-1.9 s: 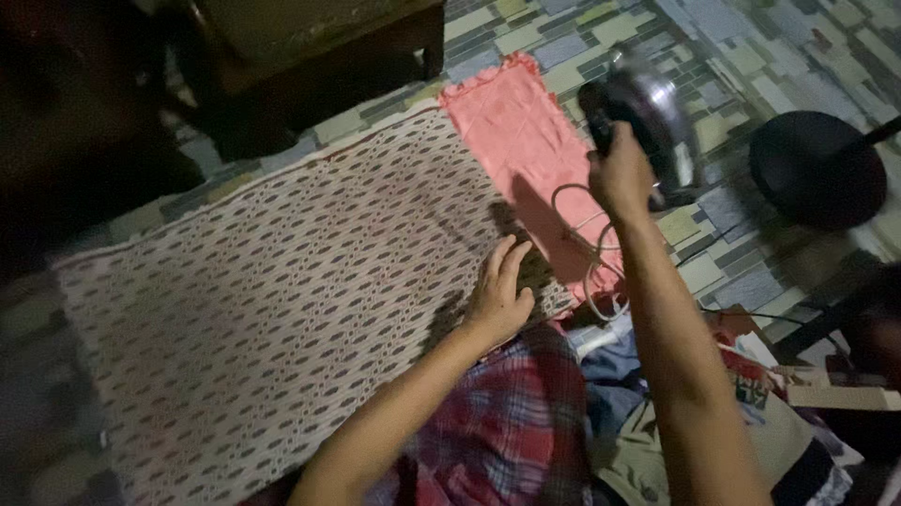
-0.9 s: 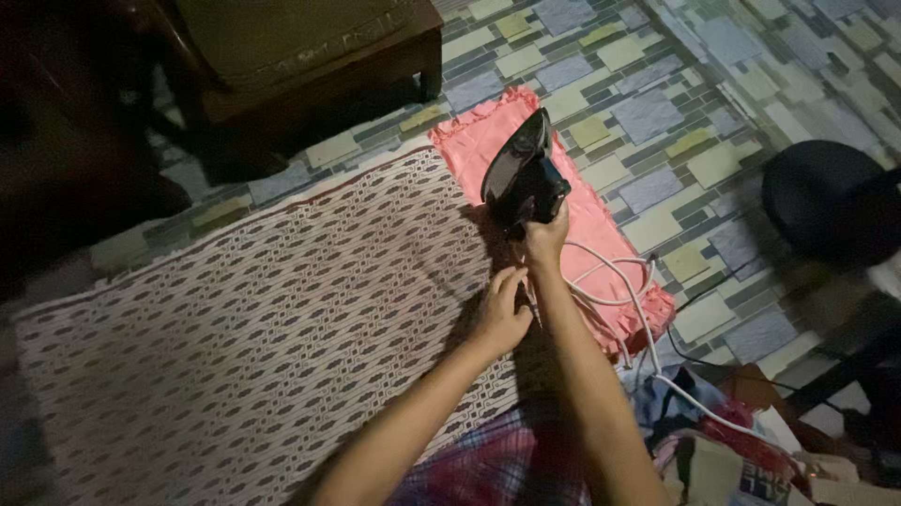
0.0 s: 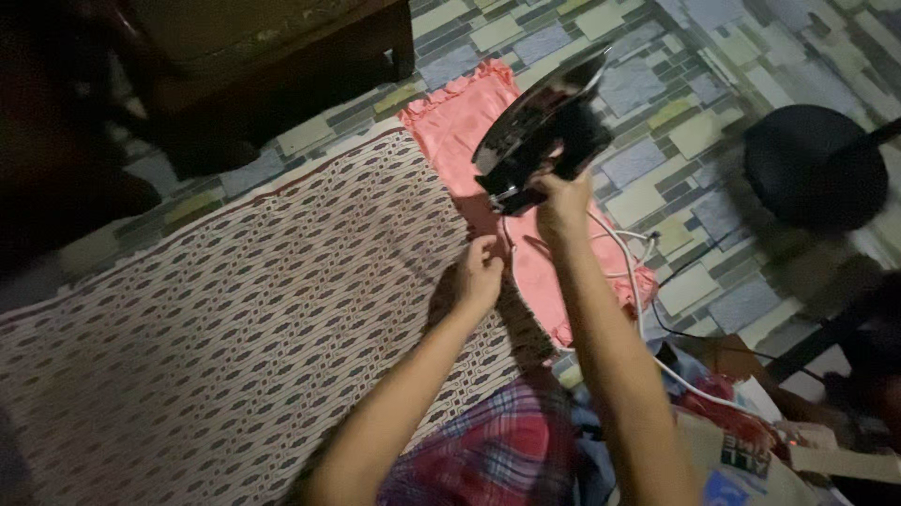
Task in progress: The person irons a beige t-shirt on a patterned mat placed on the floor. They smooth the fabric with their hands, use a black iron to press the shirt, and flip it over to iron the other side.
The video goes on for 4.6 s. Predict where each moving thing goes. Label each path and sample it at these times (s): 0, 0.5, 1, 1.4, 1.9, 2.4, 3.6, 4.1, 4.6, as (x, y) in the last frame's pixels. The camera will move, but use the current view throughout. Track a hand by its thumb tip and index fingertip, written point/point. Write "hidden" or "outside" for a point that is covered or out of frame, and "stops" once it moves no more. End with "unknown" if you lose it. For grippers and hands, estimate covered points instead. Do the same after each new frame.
black clothes iron: (543, 134) (478, 144) (512, 158) (515, 170) (519, 201) stops
beige t-shirt: (739, 464) (739, 464) (739, 464) (739, 464) (739, 464) outside outside outside (314, 495)
left hand: (496, 258)/(492, 239) (470, 265)/(465, 246) (492, 273)/(486, 245) (495, 287)/(490, 251) (537, 409)/(558, 379) outside/(602, 477) outside outside (140, 496)/(148, 477)
right hand: (538, 177)/(552, 159) (478, 195)/(497, 170) (499, 202)/(518, 188) (497, 225)/(526, 201) (529, 385)/(547, 361) outside (361, 473)/(349, 453) (418, 399)/(416, 383) (448, 366)/(436, 339)

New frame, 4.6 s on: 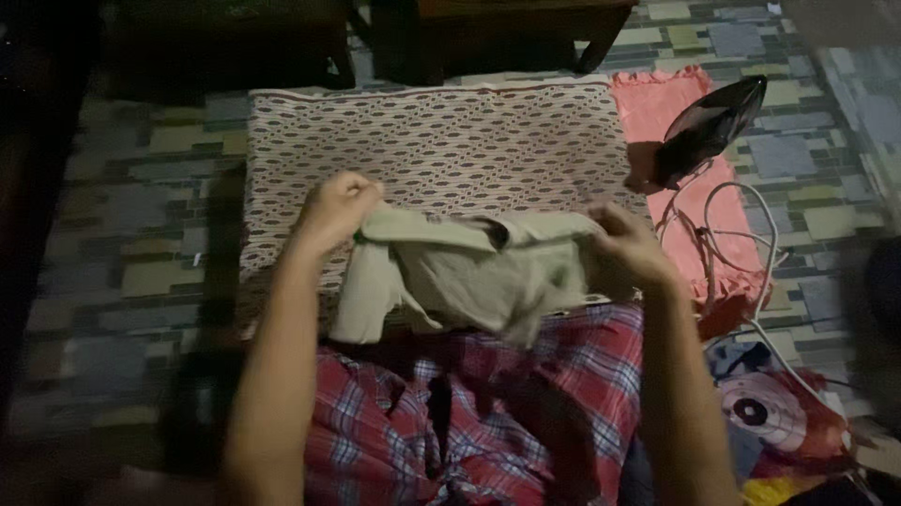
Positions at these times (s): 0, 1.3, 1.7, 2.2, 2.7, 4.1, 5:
beige t-shirt: (465, 270) (457, 290) (462, 116) (439, 187) (439, 185) (424, 194) (417, 190)
left hand: (378, 194)/(372, 195) (460, 229)/(462, 222) (411, 19)/(418, 2) (433, 280)/(434, 264) (440, 261)/(434, 255) (519, 220)/(523, 207) (514, 239)/(524, 208)
right hand: (588, 237)/(582, 219) (551, 256)/(552, 262) (640, 59)/(644, 47) (567, 252)/(565, 241) (551, 251)/(558, 253) (540, 262)/(549, 259) (525, 237)/(533, 208)

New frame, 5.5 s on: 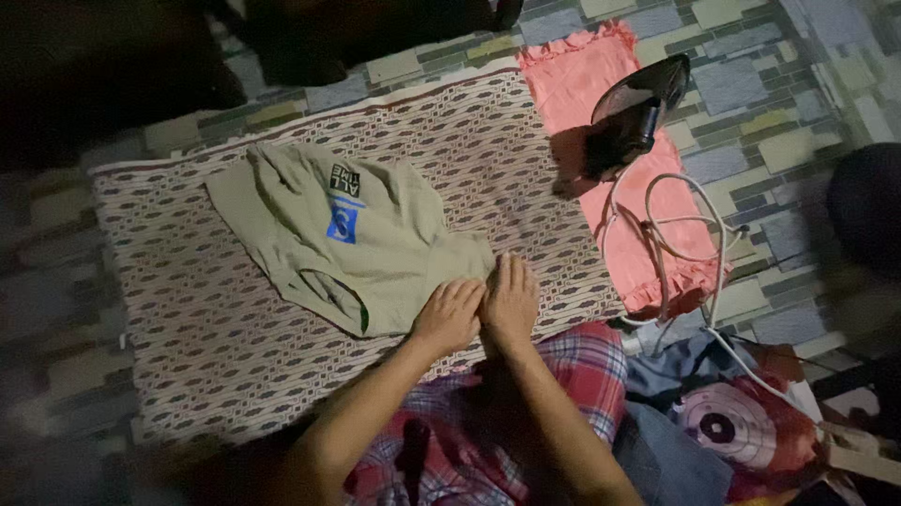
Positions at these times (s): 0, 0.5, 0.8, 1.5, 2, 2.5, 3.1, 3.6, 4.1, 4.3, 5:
black clothes iron: (633, 117) (633, 117) (633, 117) (633, 117) (633, 117) (633, 117) (633, 117) (633, 117) (629, 120) (632, 101) (497, 270)
beige t-shirt: (349, 236) (355, 240) (354, 238) (344, 237) (347, 235) (349, 233) (345, 231) (354, 231) (354, 231) (354, 231) (361, 215)
left hand: (477, 317)/(480, 282) (459, 320)/(465, 309) (452, 257)/(457, 243) (469, 255)/(473, 243) (469, 247)/(471, 244) (453, 241)/(452, 230) (443, 227)/(441, 215) (541, 240)/(539, 218) (604, 210)/(590, 179) (613, 217)/(602, 176) (444, 280)/(446, 275)
right hand: (490, 281)/(508, 252) (494, 284)/(503, 270) (473, 283)/(479, 265) (443, 304)/(448, 269) (443, 302)/(448, 266) (443, 294)/(456, 253) (445, 275)/(468, 235) (555, 222)/(580, 202) (589, 161)/(609, 151) (603, 148)/(626, 132) (512, 254)/(513, 232)

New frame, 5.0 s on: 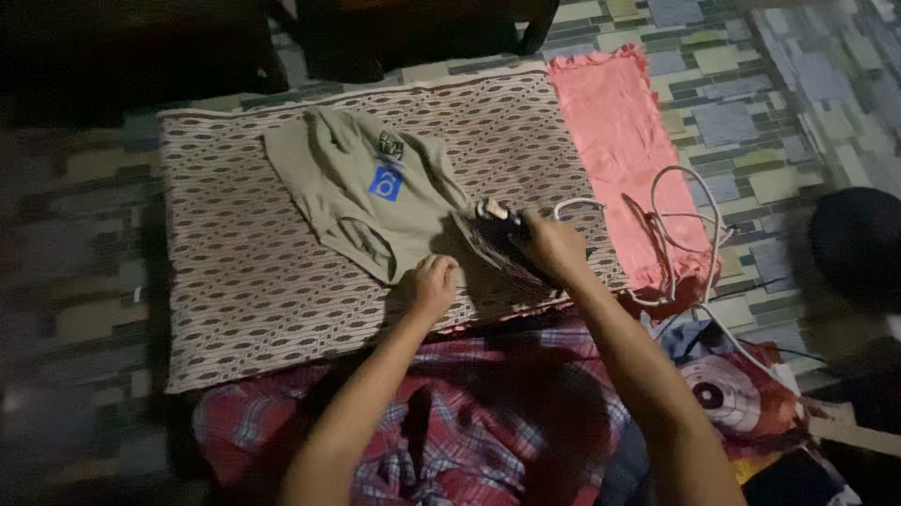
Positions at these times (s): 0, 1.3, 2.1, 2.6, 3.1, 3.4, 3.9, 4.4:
black clothes iron: (507, 246) (507, 246) (504, 265) (504, 256) (514, 250) (515, 249) stops
left hand: (452, 265)/(455, 260) (440, 284)/(433, 279) (427, 287)/(425, 276) (427, 289)/(426, 278) (438, 283)/(428, 271) (450, 290)/(449, 261) stops
right hand: (519, 238)/(521, 218) (524, 227)/(526, 221) (517, 260)/(517, 244) (512, 242)/(518, 236) (530, 233)/(533, 231) (531, 232)/(535, 230) (537, 235)/(538, 228) (538, 230)/(538, 230)

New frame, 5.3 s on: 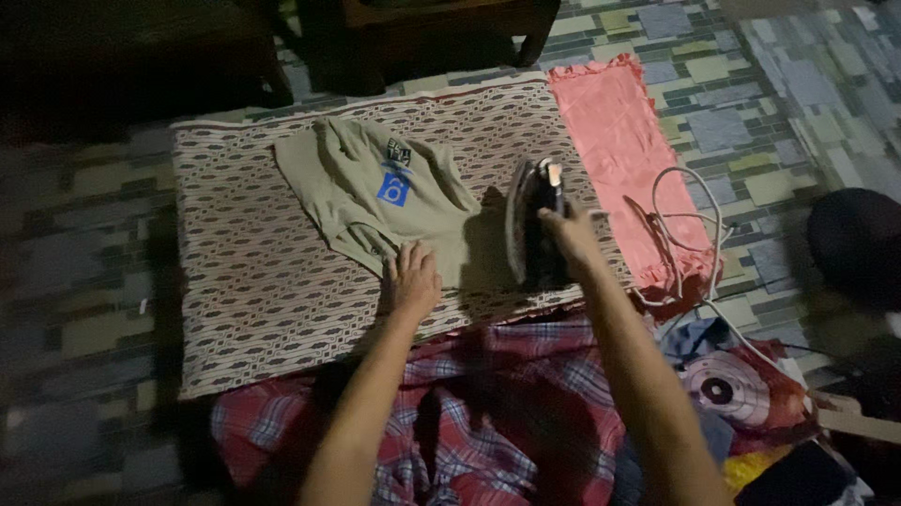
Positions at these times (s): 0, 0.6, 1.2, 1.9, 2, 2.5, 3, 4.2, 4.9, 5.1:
black clothes iron: (539, 222) (495, 247) (492, 245) (497, 236) (501, 235) (510, 230) (533, 223) (581, 212) stops
beige t-shirt: (393, 204) (392, 199) (392, 199) (393, 201) (393, 199) (394, 199) (395, 200) (396, 200) (426, 295) (427, 278)
left hand: (437, 277)/(430, 252) (435, 279)/(431, 249) (435, 276)/(432, 248) (437, 278)/(430, 249) (437, 279)/(430, 248) (438, 279)/(430, 248) (437, 281)/(430, 251) (412, 267)/(423, 250) (416, 228)/(414, 220) (416, 195)/(408, 189)
right hand: (542, 212)/(542, 209) (490, 232)/(499, 221) (486, 235)/(493, 229) (494, 227)/(510, 220) (497, 225)/(513, 218) (508, 221)/(527, 211) (530, 214)/(548, 204) (493, 267)/(485, 249) (524, 245)/(520, 242) (522, 216)/(518, 205)

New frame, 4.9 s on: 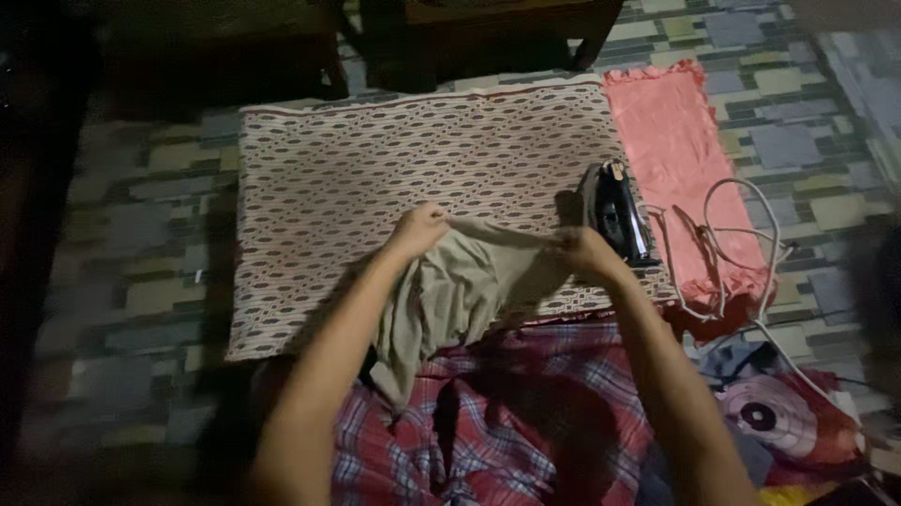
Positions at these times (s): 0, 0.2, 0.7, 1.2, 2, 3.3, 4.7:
black clothes iron: (617, 218) (617, 218) (603, 215) (533, 219) (492, 173) (489, 178) (482, 246)
beige t-shirt: (450, 292) (453, 276) (437, 271) (416, 266) (417, 282) (426, 288) (437, 282)
left hand: (446, 227)/(445, 219) (449, 194)/(442, 188) (401, 193)/(398, 187) (483, 268)/(487, 261) (489, 288)/(482, 273) (394, 212)/(388, 204) (438, 257)/(422, 244)
right hand: (553, 251)/(549, 247) (553, 222)/(550, 210) (603, 214)/(625, 208) (536, 215)/(548, 197) (491, 166)/(509, 156) (486, 168)/(505, 163) (479, 244)/(491, 228)

